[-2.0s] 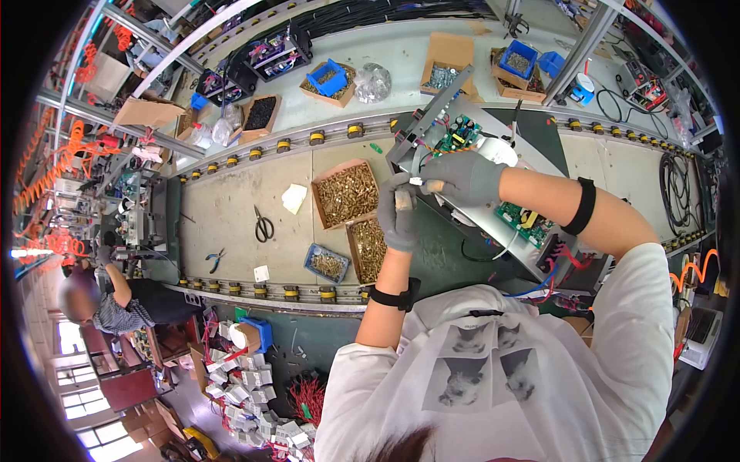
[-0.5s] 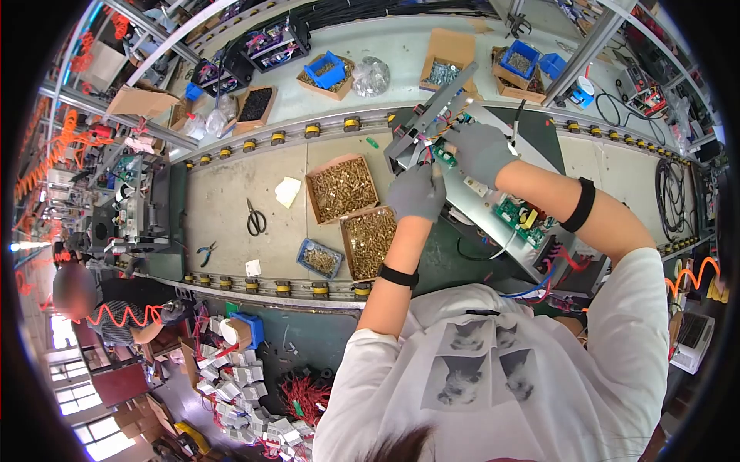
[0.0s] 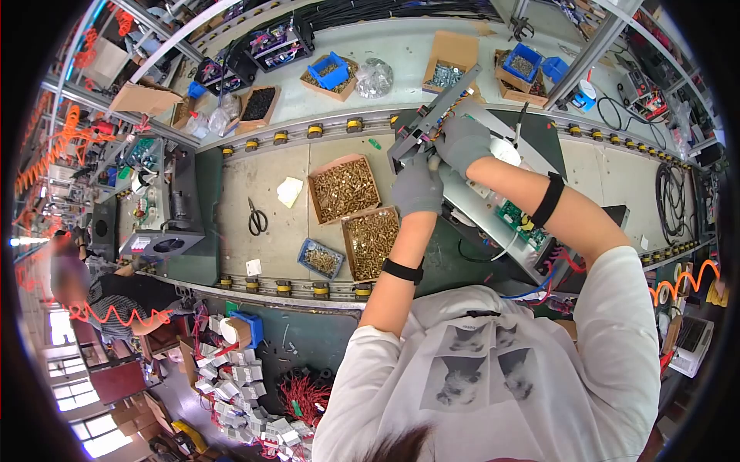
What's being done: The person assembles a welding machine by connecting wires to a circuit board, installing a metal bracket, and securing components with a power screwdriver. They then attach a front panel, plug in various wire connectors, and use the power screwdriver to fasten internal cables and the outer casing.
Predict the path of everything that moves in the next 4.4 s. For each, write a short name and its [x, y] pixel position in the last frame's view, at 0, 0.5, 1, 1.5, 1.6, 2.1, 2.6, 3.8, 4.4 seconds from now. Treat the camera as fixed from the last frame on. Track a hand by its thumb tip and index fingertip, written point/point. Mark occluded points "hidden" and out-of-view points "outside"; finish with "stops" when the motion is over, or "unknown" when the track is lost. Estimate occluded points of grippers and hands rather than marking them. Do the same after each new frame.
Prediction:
left hand: [434, 158]/[425, 162] [431, 146]/[419, 154] [433, 146]/[424, 147] [429, 147]/[421, 150] [428, 147]/[422, 153] [426, 150]/[419, 145] [428, 149]/[424, 151] [421, 146]/[410, 130] [426, 141]/[413, 133]
right hand: [438, 138]/[447, 135] [444, 133]/[449, 132] [461, 132]/[461, 126] [447, 130]/[459, 125] [445, 130]/[459, 126] [446, 128]/[456, 124] [445, 127]/[456, 120] [445, 125]/[454, 115] [443, 127]/[451, 113]

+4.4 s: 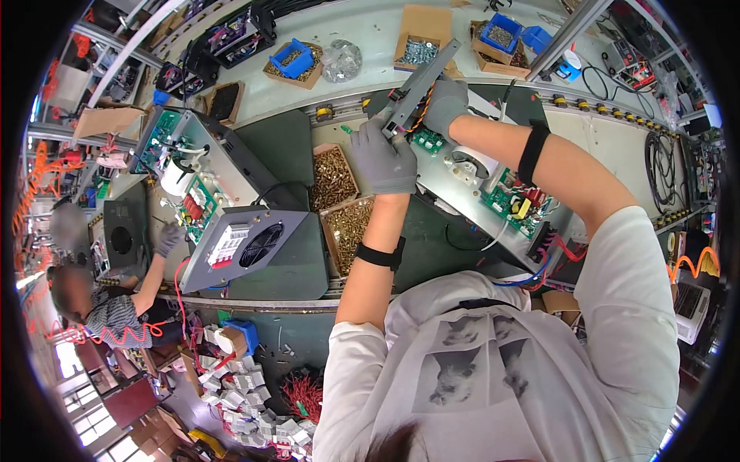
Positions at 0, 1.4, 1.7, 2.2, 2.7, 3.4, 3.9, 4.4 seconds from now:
left hand: [400, 131]/[384, 122] [412, 130]/[373, 120] [408, 159]/[378, 150] [429, 153]/[417, 136] [419, 142]/[411, 136] [419, 138]/[372, 139] [409, 138]/[371, 126] [410, 143]/[368, 127]
right hand: [419, 109]/[427, 93] [424, 100]/[433, 97] [434, 100]/[428, 98] [444, 114]/[439, 105] [430, 143]/[428, 136] [417, 119]/[425, 116] [415, 115]/[427, 114] [412, 115]/[425, 119]

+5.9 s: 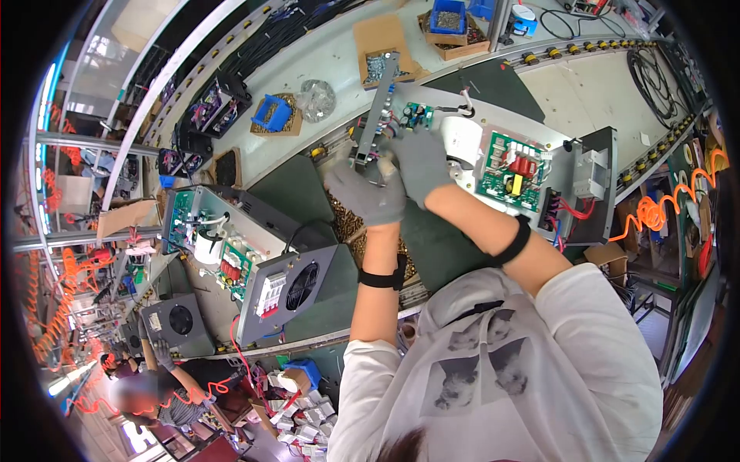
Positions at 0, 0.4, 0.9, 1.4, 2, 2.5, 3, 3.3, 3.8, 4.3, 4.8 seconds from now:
black cable with white connector: [482, 235] [482, 235] [482, 235] [482, 235] [482, 235] [482, 235] [504, 201] [510, 208] [522, 210] stops
left hand: [386, 155]/[347, 146] [381, 122]/[366, 96] [373, 112]/[367, 101] [396, 170]/[394, 158] [453, 202]/[447, 188] [500, 175]/[498, 161] [500, 202]/[482, 189] [503, 206]/[490, 196] [533, 208]/[525, 205] stops
right hand: [392, 162]/[392, 147] [532, 263]/[527, 243] [599, 200]/[600, 180] [594, 204]/[589, 193] [591, 207]/[589, 197] [542, 153]/[554, 161] [531, 213]/[532, 211] [540, 206]/[543, 199] stops

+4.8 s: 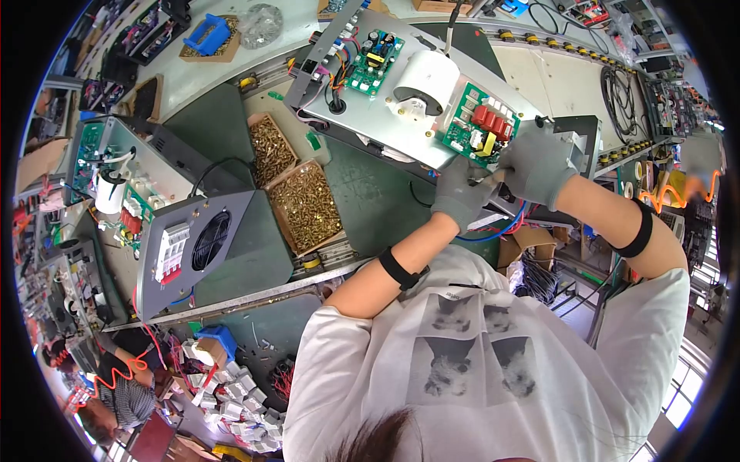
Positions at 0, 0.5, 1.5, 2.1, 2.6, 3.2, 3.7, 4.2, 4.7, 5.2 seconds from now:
black cable with white connector: [479, 180] [483, 182] [467, 175] [466, 165] [470, 164] [441, 192] [408, 229] [376, 211] [511, 181] [511, 181]
left hand: [498, 176]/[484, 169] [493, 179]/[477, 170] [461, 157]/[436, 144] [468, 149]/[442, 136] [457, 157]/[441, 141] [395, 256]/[391, 244] [350, 299]/[358, 285] [323, 245]/[304, 235] [330, 208]/[317, 194] [319, 99]/[291, 90]
right hand: [512, 172]/[515, 173] [502, 178]/[505, 173] [490, 140]/[486, 136] [474, 143]/[477, 140] [470, 154]/[469, 142] [408, 254]/[393, 233] [439, 203]/[437, 183] [370, 241]/[360, 224] [454, 273]/[448, 256] [563, 193]/[550, 189]

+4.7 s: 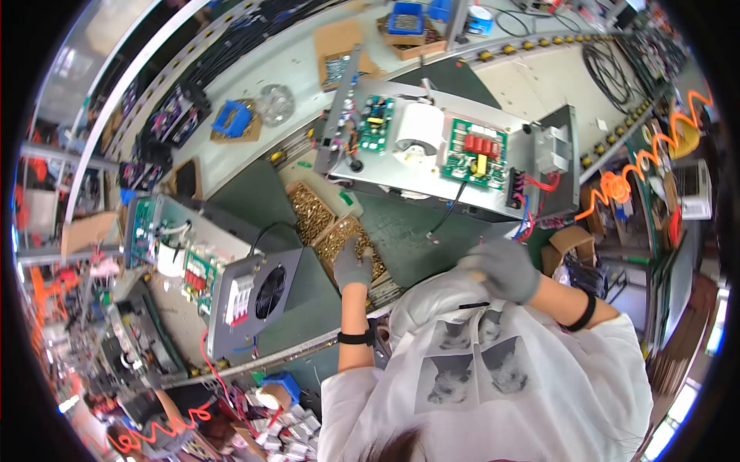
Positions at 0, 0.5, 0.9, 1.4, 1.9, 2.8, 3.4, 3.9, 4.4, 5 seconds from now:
open welding machine chassis: [445, 144] [447, 141] [462, 136] [467, 140] stops
red and silver power screwdriver: hidden hidden hidden hidden hidden [553, 222] [554, 220] [597, 253] [569, 289] [576, 262]
left hand: [369, 251]/[356, 241] [340, 163]/[316, 160] [419, 228]/[382, 225] [325, 226]/[303, 213] [312, 223]/[305, 215] [315, 234]/[314, 227] [491, 274]/[488, 258] [556, 262]/[559, 255] [554, 283]/[557, 272] [514, 248]/[512, 237]
right hand: [477, 278]/[467, 264] [557, 184]/[547, 185] [573, 106]/[578, 96] [576, 115]/[581, 115] [562, 208]/[557, 201] [557, 256]/[558, 256] [548, 224]/[553, 220] [616, 258]/[598, 239] [576, 293]/[571, 265] [584, 287]/[579, 268]

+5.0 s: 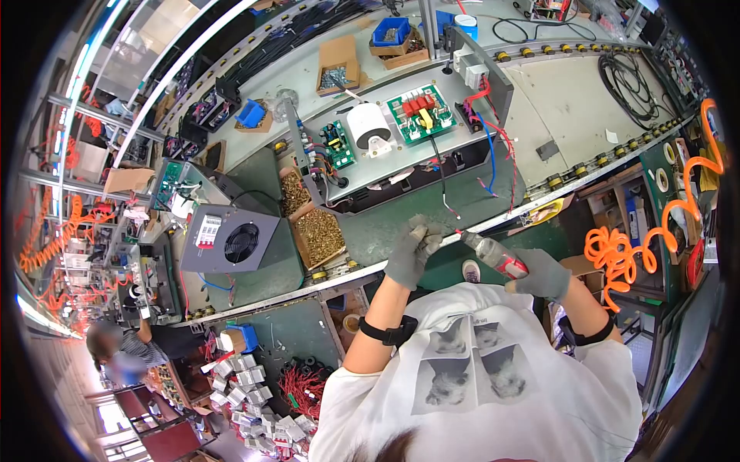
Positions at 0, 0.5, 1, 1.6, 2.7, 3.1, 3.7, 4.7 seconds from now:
red and silver power screwdriver: [498, 256] [483, 263] [490, 259] [536, 248] [487, 254] [473, 264] [452, 258] [407, 193]
thick red cable: [506, 143] [506, 143] [506, 143] [515, 153] [459, 172] [457, 176] [448, 173] [421, 143]
left hand: [418, 227]/[425, 219] [408, 215]/[426, 226] [434, 215]/[442, 219] [520, 153]/[507, 147] [415, 213]/[413, 209] [413, 217]/[415, 206] [404, 210]/[408, 204] [380, 152]/[368, 147]
right hand: [508, 290]/[510, 268] [497, 296]/[502, 274] [499, 292]/[503, 273] [533, 281]/[532, 272] [490, 289]/[498, 276] [473, 296]/[486, 279] [449, 286]/[466, 274] [396, 216]/[423, 211]

